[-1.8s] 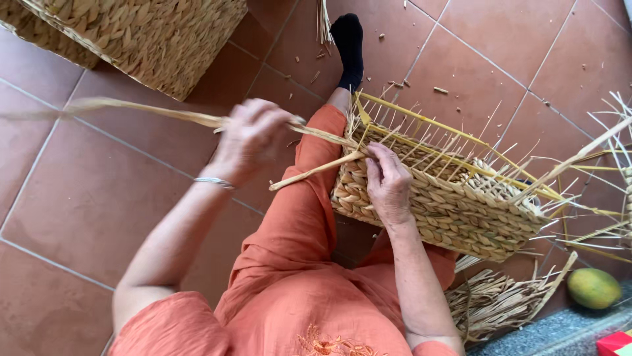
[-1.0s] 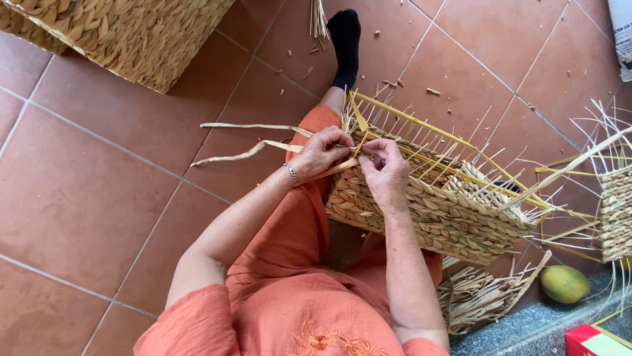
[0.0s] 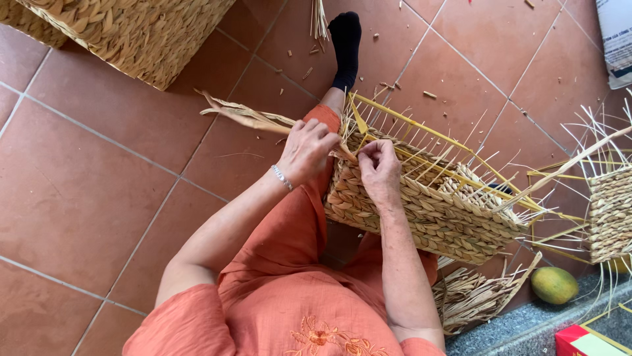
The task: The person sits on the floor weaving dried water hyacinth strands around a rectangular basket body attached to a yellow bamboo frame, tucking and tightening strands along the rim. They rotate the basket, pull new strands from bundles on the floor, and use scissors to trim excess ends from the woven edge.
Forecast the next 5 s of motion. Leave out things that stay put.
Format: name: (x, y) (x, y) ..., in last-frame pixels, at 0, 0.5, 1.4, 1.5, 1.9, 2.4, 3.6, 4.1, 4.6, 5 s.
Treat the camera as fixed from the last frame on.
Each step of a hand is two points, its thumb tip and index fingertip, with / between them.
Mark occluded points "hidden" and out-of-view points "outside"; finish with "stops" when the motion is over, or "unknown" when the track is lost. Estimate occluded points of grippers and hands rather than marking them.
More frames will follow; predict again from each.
partly woven basket with yellow frame: (430, 190) (431, 189) (433, 205) (431, 215) (420, 207) (412, 197) (426, 209) (419, 207) (421, 209) (426, 215)
dried water hyacinth weaving strands: (272, 121) (294, 119) (372, 177) (375, 191) (367, 201) (375, 218) (388, 213) (370, 201) (372, 213) (358, 204)
left hand: (331, 147)/(335, 143) (297, 156)/(301, 154) (345, 202)/(341, 180) (343, 212)/(339, 186) (330, 207)/(310, 197) (426, 287)/(439, 283) (456, 284)/(467, 282) (431, 220)/(443, 219) (418, 258)/(434, 247) (418, 216)/(441, 214)
right hand: (359, 153)/(367, 150) (355, 142)/(364, 147) (525, 244)/(538, 246) (516, 256)/(525, 250) (494, 255)/(498, 249) (468, 241)/(477, 232) (481, 245)/(489, 243) (482, 235)/(483, 237) (477, 227)/(489, 229) (471, 246)/(476, 237)

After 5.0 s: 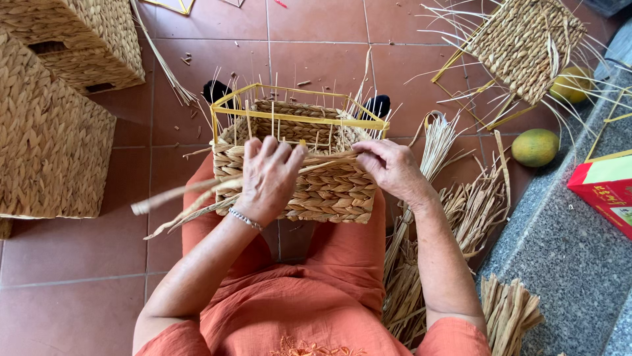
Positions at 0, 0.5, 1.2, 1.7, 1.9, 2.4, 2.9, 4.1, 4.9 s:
dried water hyacinth weaving strands: (237, 186) (260, 177) (282, 197) (273, 209) (277, 201) (231, 182) (258, 165) (235, 171) (233, 189)
left hand: (292, 163)/(303, 148) (341, 144)/(336, 134) (292, 150)/(299, 132) (289, 169)/(282, 167) (287, 165)/(281, 159) (292, 172)/(296, 160) (318, 173)/(324, 155) (290, 176)/(293, 163) (284, 196)/(290, 182)
right hand: (359, 157)/(355, 147) (365, 149)/(361, 142) (348, 160)/(349, 152) (354, 145)/(356, 149) (353, 143)/(357, 142) (341, 163)/(335, 149) (348, 157)/(346, 150) (335, 150)/(338, 149) (333, 156)/(330, 152)

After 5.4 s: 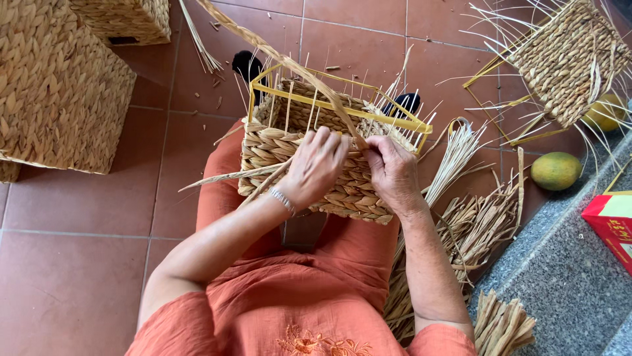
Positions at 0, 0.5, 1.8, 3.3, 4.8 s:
dried water hyacinth weaving strands: (276, 170) (259, 183) (269, 176) (325, 173) (318, 163)
left hand: (337, 157)/(345, 141) (341, 177)/(348, 167) (265, 187)/(269, 175) (317, 186)/(339, 167) (300, 140)/(297, 124)
right hand: (365, 150)/(366, 143) (355, 147)/(355, 143) (353, 148)/(347, 141) (341, 186)/(346, 181) (334, 193)/(351, 182)

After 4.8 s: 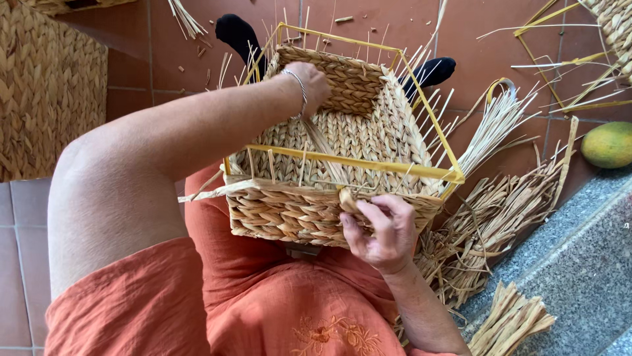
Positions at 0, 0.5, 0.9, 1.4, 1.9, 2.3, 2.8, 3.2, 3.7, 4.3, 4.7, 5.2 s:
partly woven basket with yellow frame: (334, 148) (337, 152) (332, 150) (340, 148) (344, 148) (345, 149) (344, 146) (349, 143) (350, 147) (354, 149) (356, 140) (344, 143)
dried water hyacinth weaving strands: (326, 158) (324, 170) (303, 170) (258, 185) (288, 185) (267, 171) (264, 168) (255, 195) (218, 183) (124, 222) (195, 182) (214, 206)
left hand: (306, 120)/(302, 99) (335, 138)/(337, 132) (289, 151)/(284, 144) (282, 156)/(271, 141) (292, 167)/(291, 149) (284, 179)/(297, 151) (354, 151)/(355, 135) (319, 205)/(307, 204) (225, 137)/(227, 125) (268, 177)/(272, 168) (347, 139)/(346, 113) (341, 196)/(346, 182)
right hand: (342, 211)/(363, 202) (430, 205)/(436, 205) (426, 190)/(447, 182) (339, 178)/(335, 155) (338, 161)/(336, 151) (352, 166)/(346, 148) (361, 150)/(354, 140) (362, 136)/(355, 124) (362, 140)/(362, 128) (345, 157)/(344, 145) (363, 147)/(365, 139) (342, 155)/(340, 147)

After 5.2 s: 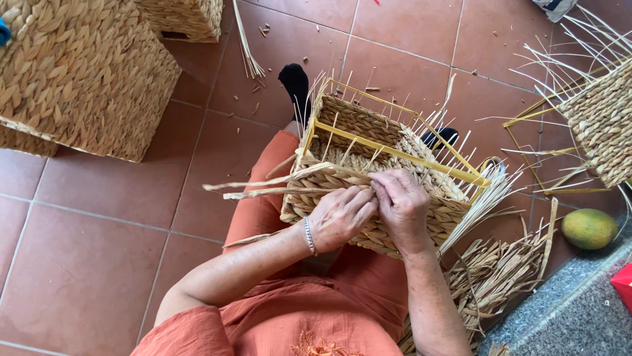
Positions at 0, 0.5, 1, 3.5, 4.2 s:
partly woven basket with yellow frame: (377, 170) (380, 171) (369, 181) (381, 176) (384, 173)
dried water hyacinth weaving strands: (296, 178) (329, 196) (342, 210) (342, 210) (282, 201)
single dried water hyacinth strand: hidden hidden hidden (150, 119) (291, 169)
left hand: (368, 214)/(375, 201) (314, 193)/(322, 182) (293, 179)/(275, 176) (183, 148)/(202, 140) (360, 189)/(365, 181)
right hand: (373, 180)/(374, 172) (373, 187)/(377, 189) (400, 218)/(410, 216) (387, 221)/(391, 214) (375, 192)/(380, 191)

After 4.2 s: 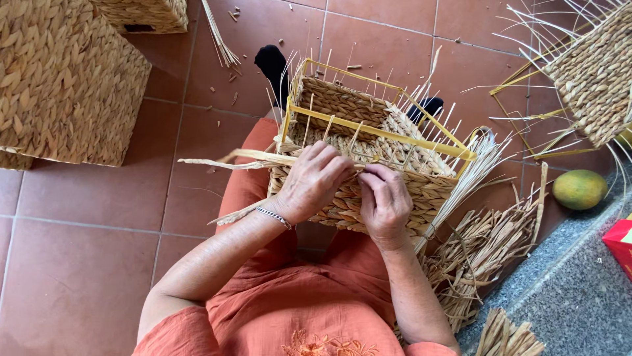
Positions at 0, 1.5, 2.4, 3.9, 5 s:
dried water hyacinth weaving strands: (262, 193) (292, 123) (254, 166) (225, 140) (238, 141)
single dried water hyacinth strand: (272, 158) (290, 147) hidden hidden hidden
left hand: (345, 172)/(349, 163) (323, 188)/(338, 168) (309, 168)/(325, 148) (279, 176)/(289, 158) (300, 162)/(307, 135)
right hand: (361, 174)/(365, 172) (355, 155)/(360, 151) (348, 158)/(349, 151) (330, 161)/(333, 153) (330, 155)/(333, 147)

